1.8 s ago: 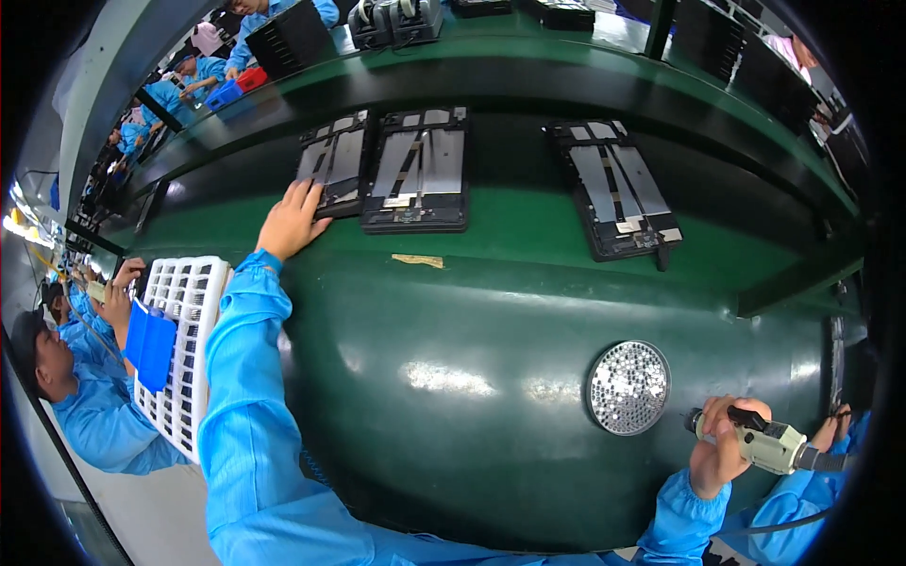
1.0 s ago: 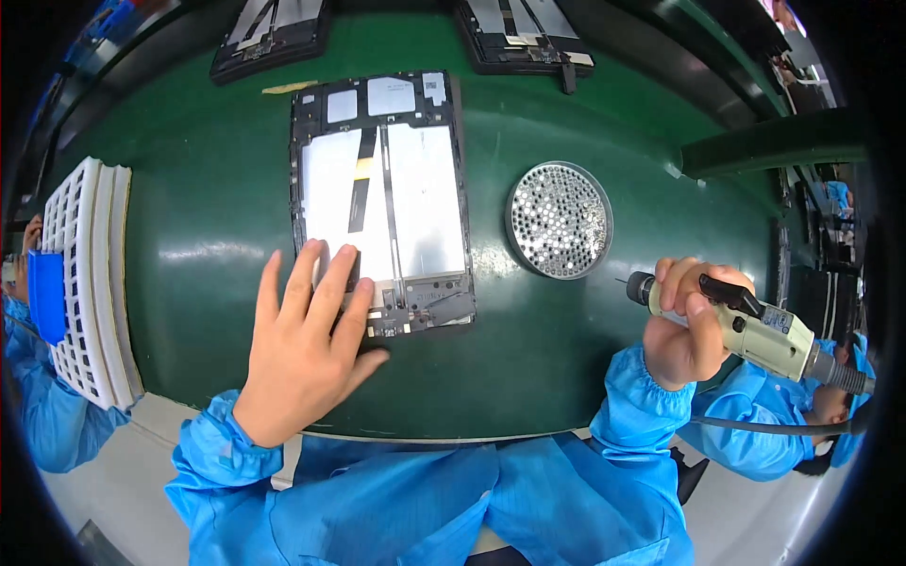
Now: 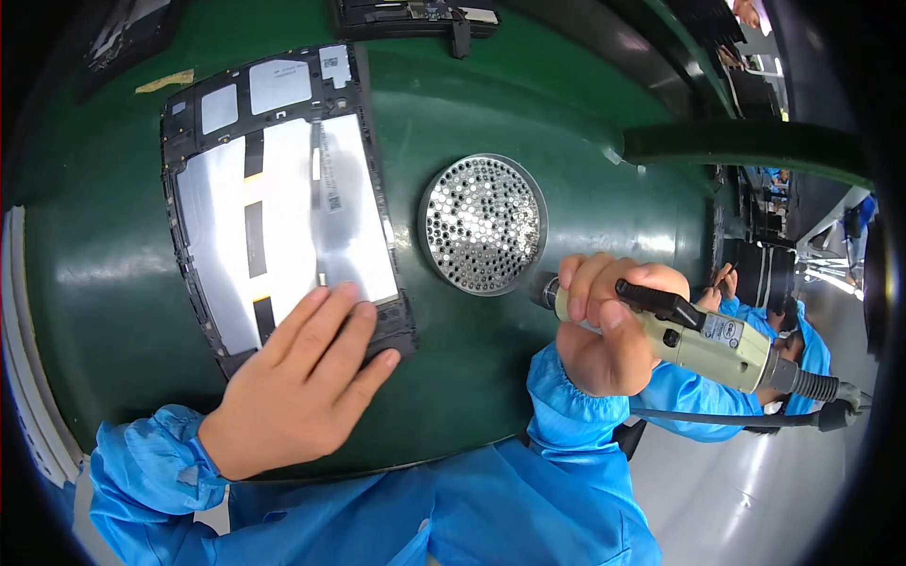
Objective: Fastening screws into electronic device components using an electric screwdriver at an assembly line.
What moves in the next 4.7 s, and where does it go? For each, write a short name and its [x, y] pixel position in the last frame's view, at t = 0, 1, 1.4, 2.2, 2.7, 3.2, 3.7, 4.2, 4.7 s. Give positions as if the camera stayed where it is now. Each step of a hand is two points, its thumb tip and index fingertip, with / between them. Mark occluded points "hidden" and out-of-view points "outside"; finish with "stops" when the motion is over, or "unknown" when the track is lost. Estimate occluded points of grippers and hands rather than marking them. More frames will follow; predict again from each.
pale green electric screwdriver: [694, 340] [674, 414] [605, 458] [613, 447] [684, 308] [678, 286] [697, 361] [536, 514] [520, 517]
open tablet with silver battery: [283, 212] [300, 208] [300, 213] [303, 210] [301, 205] [298, 205] [301, 211] [311, 209] [319, 204]
left hand: [349, 387]/[384, 357] [370, 367]/[401, 346] [378, 369]/[397, 347] [378, 370]/[401, 347] [371, 365]/[403, 347] [370, 368]/[402, 348] [360, 374]/[368, 357] [363, 373]/[367, 359] [378, 364]/[380, 347]
right hand: [609, 314]/[648, 273] [622, 410]/[674, 359] [504, 447]/[560, 406] [486, 427]/[546, 384] [602, 285]/[645, 238] [594, 261]/[634, 212] [661, 337]/[713, 279] [424, 477]/[473, 440] [410, 451]/[437, 431]

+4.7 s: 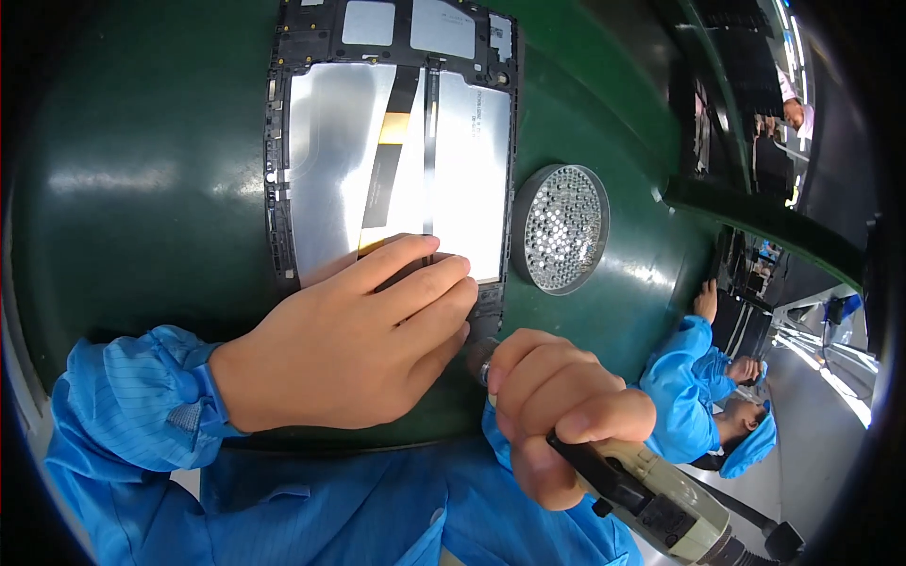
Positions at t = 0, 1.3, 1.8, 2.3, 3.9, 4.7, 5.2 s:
pale green electric screwdriver: [637, 492] [708, 395] [703, 389] [693, 370] [703, 381] [711, 376] [715, 362]
open tablet with silver battery: [396, 158] [471, 195] [494, 166] outside stops
open tablet with silver battery: hidden hidden hidden hidden [463, 226] [439, 168] [389, 156]
left hand: [435, 344]/[443, 327] [392, 360]/[407, 342] [291, 299]/[344, 255] unknown
right hand: [510, 442]/[576, 425] [668, 369]/[703, 337] [667, 359]/[696, 335] [652, 334]/[681, 314] [661, 345]/[690, 322] [665, 347]/[698, 317] [656, 337]/[692, 308]

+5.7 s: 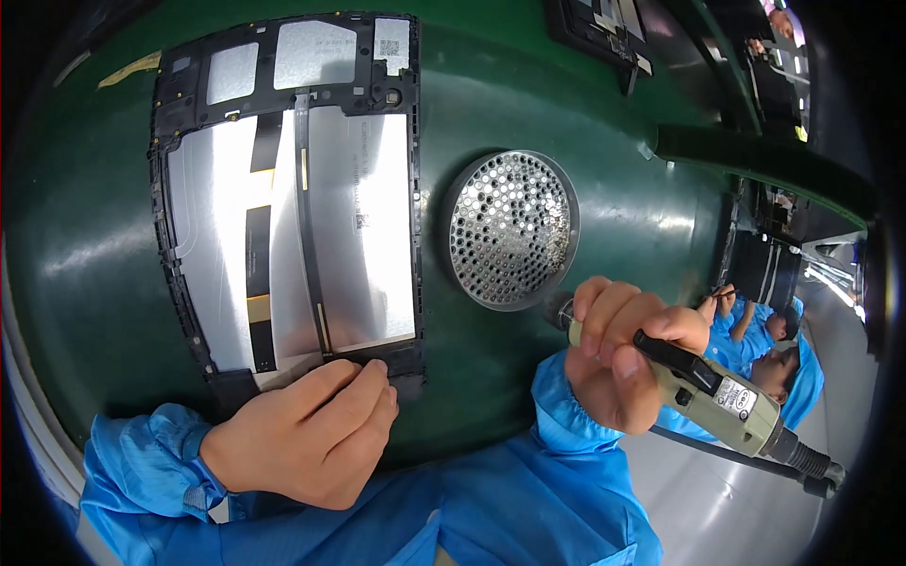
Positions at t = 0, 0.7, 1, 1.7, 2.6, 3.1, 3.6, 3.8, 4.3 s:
pale green electric screwdriver: [708, 396] [638, 545] outside [608, 547] [700, 388] outside outside outside [700, 486]
open tablet with silver battery: [287, 209] [290, 216] [294, 221] [287, 220] [292, 201] [282, 215] [289, 212] [280, 216] [255, 256]
left hand: [381, 414]/[383, 400] [375, 401]/[386, 382] [386, 398]/[390, 376] [377, 395]/[396, 374] [383, 382]/[407, 365] [363, 405]/[370, 388] [362, 403]/[368, 386] [369, 399]/[375, 381] [374, 394]/[371, 385]
right hand: [624, 368]/[664, 316] [562, 531]/[623, 506] [483, 552]/[534, 523] [508, 497]/[570, 489] [617, 353]/[667, 305] [496, 550]/[567, 533] [425, 550]/[479, 536] [423, 529]/[470, 531] [636, 456]/[699, 420]

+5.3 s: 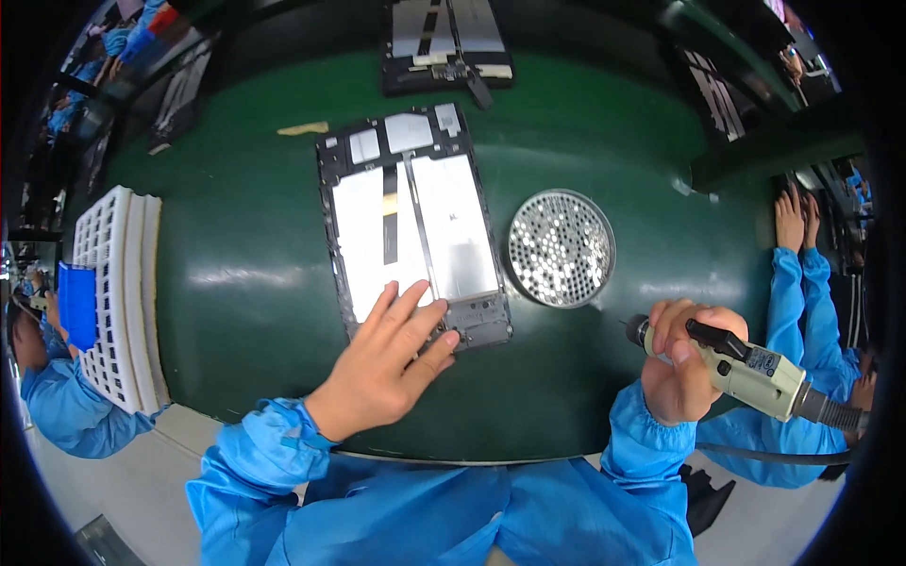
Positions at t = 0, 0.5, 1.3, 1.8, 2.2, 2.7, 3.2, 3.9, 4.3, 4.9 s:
pale green electric screwdriver: [746, 372] [745, 359] [758, 269] [759, 288] [751, 286] [749, 285] [724, 279] [691, 226] [693, 228] [685, 291]
open tablet with silver battery: [412, 226] [288, 149] [302, 49] [302, 49] [302, 49] [302, 49] [302, 49] hidden hidden hidden
open tablet with silver battery: [446, 38] [446, 38] [436, 12] [427, 188] [422, 203] [425, 199] [427, 199] [429, 198] [433, 200] [451, 193]
left hand: [440, 362]/[456, 337] [295, 270]/[306, 240] [406, 64]/[430, 30] [398, 277]/[420, 245] [420, 357]/[443, 339] [447, 336]/[455, 318] [435, 348]/[449, 327] [458, 338]/[489, 322] [466, 335]/[496, 319] [491, 318]/[511, 302]
right hand: [681, 351]/[708, 307] [680, 336]/[708, 303] [708, 256]/[721, 213] [711, 278]/[720, 224] [706, 280]/[712, 223] [702, 283]/[706, 223] [666, 272]/[694, 222] [646, 234]/[673, 192] [646, 231]/[673, 191] [642, 312]/[681, 263]

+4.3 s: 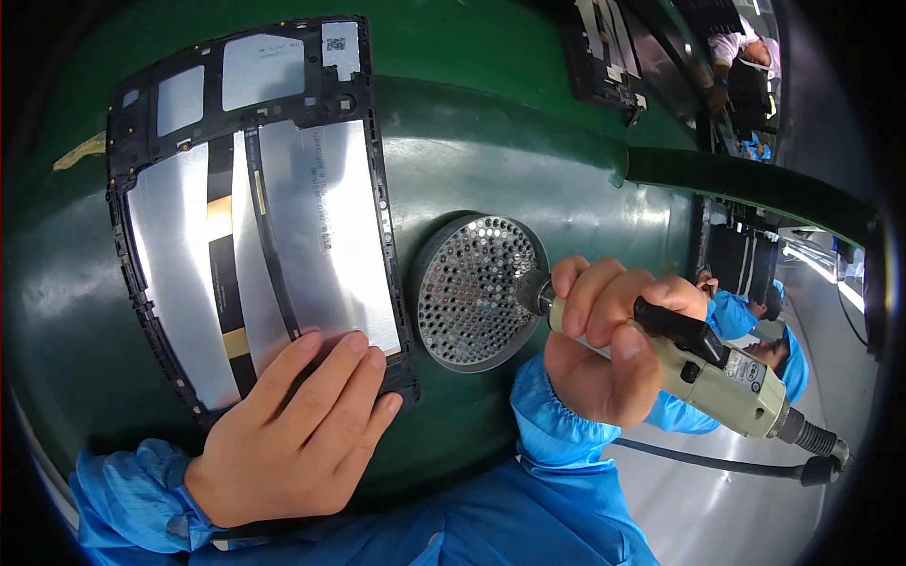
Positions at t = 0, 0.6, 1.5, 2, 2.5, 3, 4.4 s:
pale green electric screwdriver: [701, 371] [680, 486] [709, 357] [703, 329] [710, 449] outside [704, 397]
open tablet with silver battery: [258, 226] [286, 220] [276, 250] [284, 244] [251, 260] stops
left hand: [354, 426]/[388, 401] [381, 402]/[404, 375] [381, 427]/[409, 403] [392, 427]/[420, 406] [365, 443]/[395, 420] [376, 442]/[391, 416] [356, 444]/[388, 423]
right hand: [633, 346]/[677, 281] [622, 485]/[682, 439] [651, 329]/[686, 269] [637, 301]/[676, 250] [677, 432]/[737, 359] [502, 555]/[569, 523] [631, 374]/[681, 316]

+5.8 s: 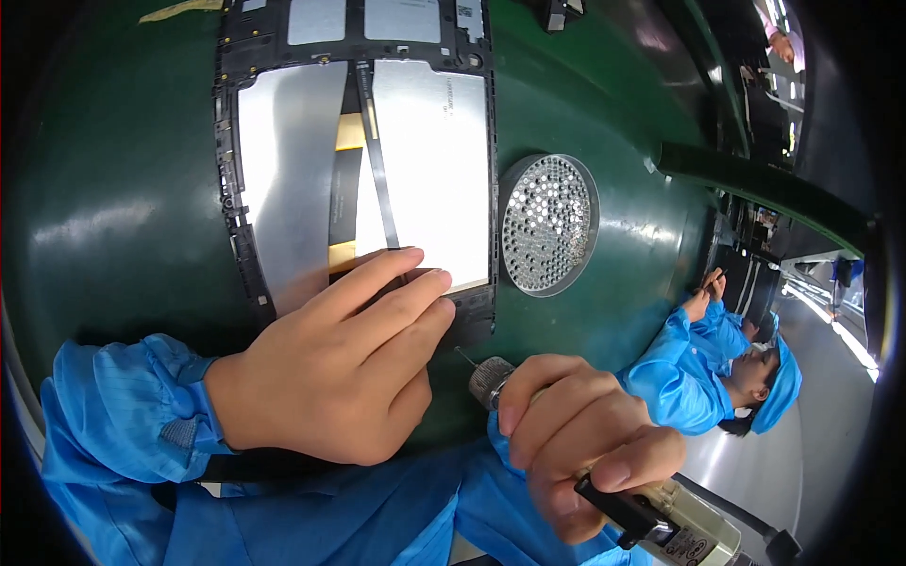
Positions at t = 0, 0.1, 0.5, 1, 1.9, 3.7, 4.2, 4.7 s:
pale green electric screwdriver: [658, 516] [644, 514] [623, 521] [712, 440] [703, 377] [693, 311] [711, 337] [702, 335]
open tablet with silver battery: [360, 163] [356, 167] [352, 166] [376, 211] [430, 196] hidden hidden hidden
open tablet with silver battery: [555, 10] [555, 10] [555, 10] [555, 10] [555, 10] hidden [366, 142] [352, 140]
left hand: [409, 373]/[397, 358] [407, 374]/[392, 363] [409, 365]/[404, 352] [426, 350]/[432, 331] [388, 343]/[408, 333] outside [348, 321]/[379, 261] [396, 340]/[427, 319]
right hand: [538, 507]/[609, 473] [531, 495]/[604, 461] [507, 479]/[577, 457] [662, 415]/[714, 375] [654, 358]/[688, 323] [655, 288]/[680, 270] [669, 310]/[691, 280] [659, 309]/[682, 280]

